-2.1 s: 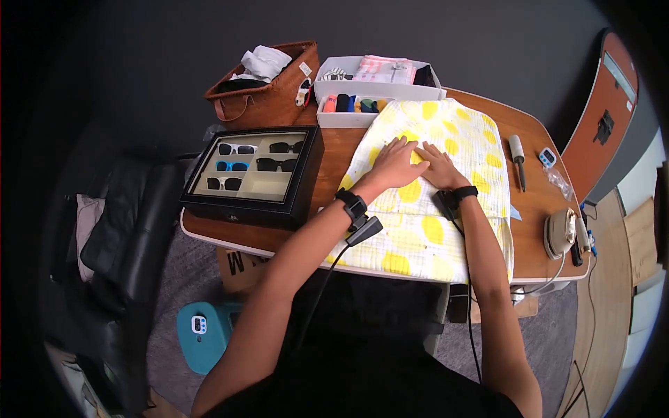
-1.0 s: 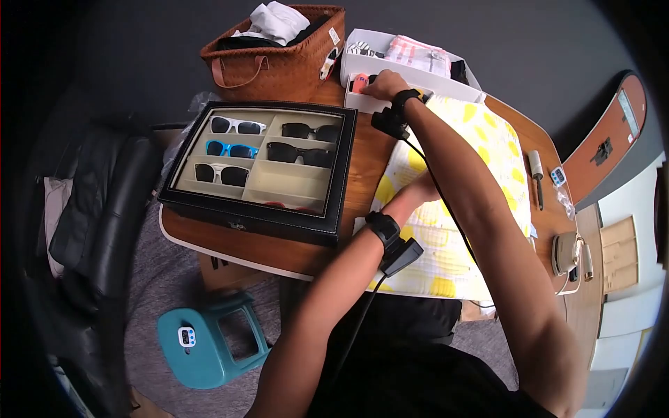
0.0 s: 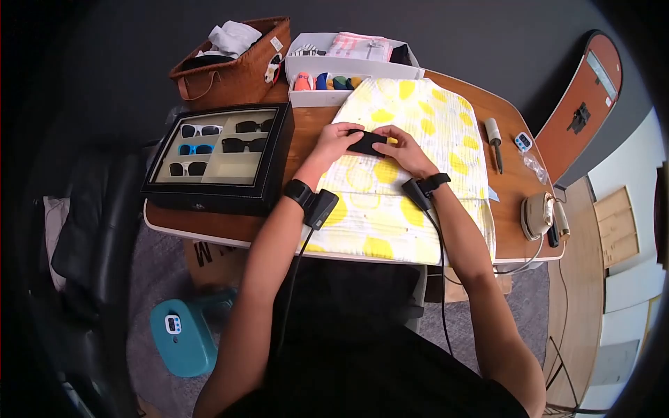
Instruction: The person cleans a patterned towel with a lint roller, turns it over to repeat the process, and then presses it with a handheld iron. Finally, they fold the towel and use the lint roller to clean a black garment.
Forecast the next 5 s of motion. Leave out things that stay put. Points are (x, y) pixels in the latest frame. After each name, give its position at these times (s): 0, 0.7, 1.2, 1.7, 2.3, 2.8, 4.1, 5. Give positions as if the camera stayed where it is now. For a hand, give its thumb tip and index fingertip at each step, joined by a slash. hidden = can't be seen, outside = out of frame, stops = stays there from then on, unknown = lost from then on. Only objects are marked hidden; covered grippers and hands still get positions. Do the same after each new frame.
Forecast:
left hand: (362, 135)/(365, 128) (361, 139)/(364, 132) (362, 149)/(366, 134) (366, 151)/(368, 137) (364, 139)/(365, 135) (369, 140)/(370, 137) (360, 128)/(359, 120) (360, 132)/(366, 141)

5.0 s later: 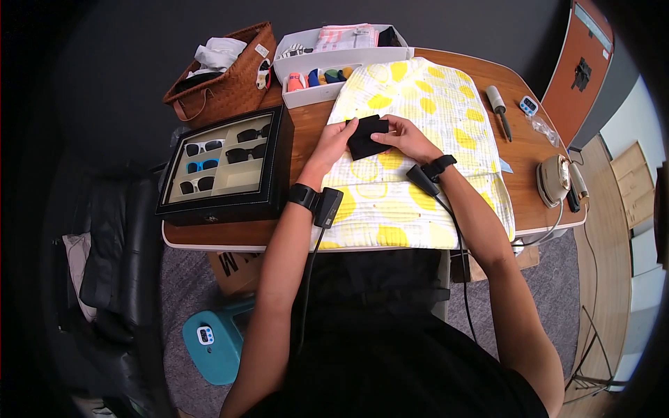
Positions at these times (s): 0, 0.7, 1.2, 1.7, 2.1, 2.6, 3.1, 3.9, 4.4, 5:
left hand: (357, 122)/(365, 129) (370, 141)/(368, 124) (370, 148)/(369, 119) (365, 144)/(367, 118) (363, 137)/(368, 117) (354, 136)/(370, 126) (368, 140)/(370, 128) (357, 122)/(366, 127) (364, 128)/(365, 116) (362, 135)/(361, 126)
right hand: (375, 127)/(371, 129) (375, 129)/(369, 128) (386, 112)/(385, 127) (380, 119)/(380, 131) (384, 132)/(373, 134) (385, 135)/(372, 136) (374, 142)/(370, 135) (380, 125)/(374, 124) (375, 139)/(372, 129) (379, 128)/(378, 125)

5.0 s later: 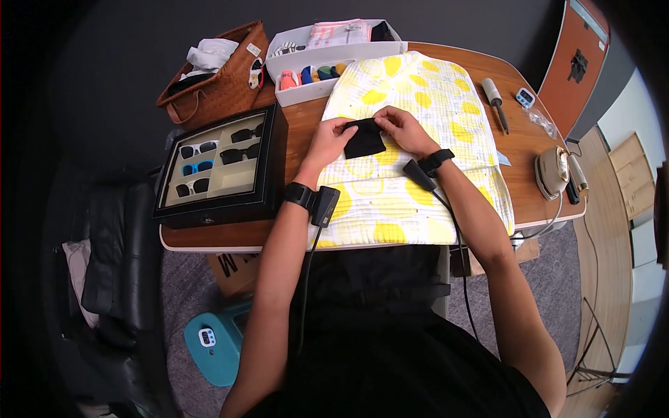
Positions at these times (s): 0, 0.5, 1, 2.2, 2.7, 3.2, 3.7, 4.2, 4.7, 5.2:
black folded socks: (364, 139) (356, 126) (376, 133) (361, 139) (351, 132) (358, 129) (347, 129) (360, 140) (363, 150) (363, 150)
left hand: (356, 131)/(356, 122) (342, 111)/(346, 108) (371, 145)/(373, 131) (344, 112)/(368, 114) (332, 110)/(354, 109) (338, 100)/(359, 98) (318, 97)/(349, 93) (350, 111)/(367, 112) (353, 120)/(367, 119) (339, 116)/(362, 114)
right hand: (374, 124)/(373, 120) (370, 139)/(369, 128) (384, 113)/(385, 101) (363, 122)/(364, 108) (361, 130)/(366, 123) (366, 115)/(367, 108) (358, 155)/(357, 158) (368, 122)/(376, 138) (367, 124)/(362, 115) (370, 124)/(363, 119)

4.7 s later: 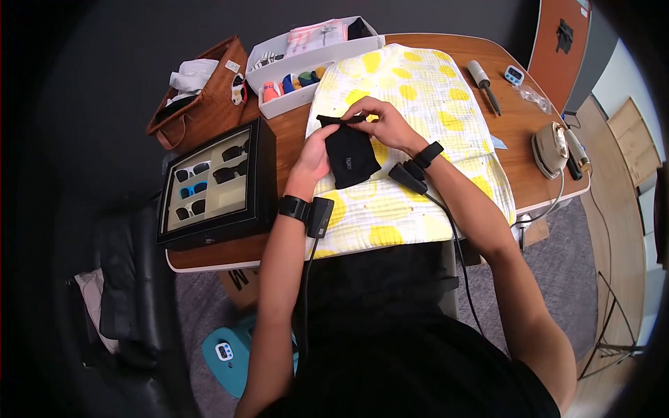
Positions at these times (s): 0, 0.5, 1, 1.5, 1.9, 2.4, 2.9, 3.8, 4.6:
left hand: (337, 124)/(351, 120) (322, 122)/(345, 116) (321, 121)/(347, 117) (342, 124)/(352, 121) (341, 124)/(350, 120) (336, 118)/(346, 114) (340, 119)/(347, 116) stops
right hand: (350, 126)/(343, 118) (354, 126)/(346, 122) (358, 123)/(349, 124) (357, 125)/(348, 126) (333, 124)/(337, 117) (358, 103)/(350, 112) (349, 122)/(352, 114) (349, 127)/(349, 114) (352, 118)/(345, 112)

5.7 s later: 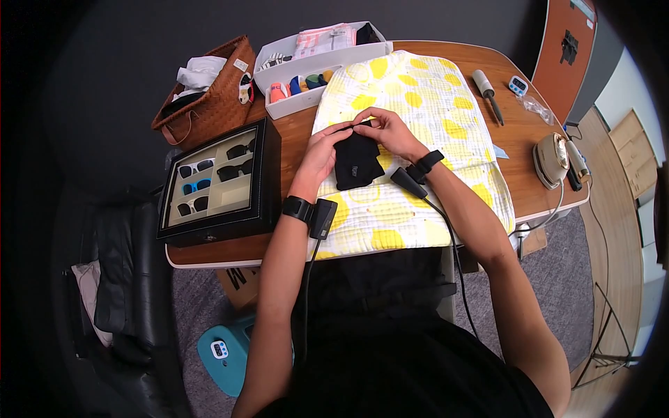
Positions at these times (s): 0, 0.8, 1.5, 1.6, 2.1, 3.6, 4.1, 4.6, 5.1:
left hand: (349, 131)/(354, 122) (348, 130)/(354, 123) (349, 143)/(344, 136) (348, 142)/(344, 137) (348, 141)/(344, 141) (341, 147)/(339, 144) (346, 142)/(339, 142) (346, 148)/(343, 141) (346, 153)/(343, 148)
right hand: (357, 129)/(353, 124) (361, 127)/(355, 124) (364, 139)/(364, 134) (364, 138)/(363, 135) (361, 141)/(367, 140) (368, 147)/(368, 143) (367, 143)/(366, 140) (368, 147)/(366, 143) (362, 145)/(364, 141)

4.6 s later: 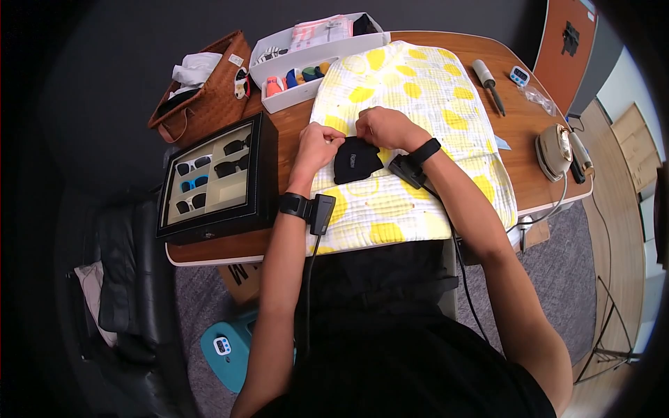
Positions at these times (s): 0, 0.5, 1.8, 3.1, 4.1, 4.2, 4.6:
left hand: (344, 140)/(340, 134) (344, 145)/(341, 140) (351, 143)/(347, 137) (352, 136)/(348, 132) (361, 137)/(364, 132) (357, 130)/(363, 130) (350, 119)/(356, 125)
right hand: (366, 139)/(364, 135) (360, 137)/(362, 133) (363, 138)/(362, 131) (356, 139)/(362, 133) (355, 125)/(356, 119) stops

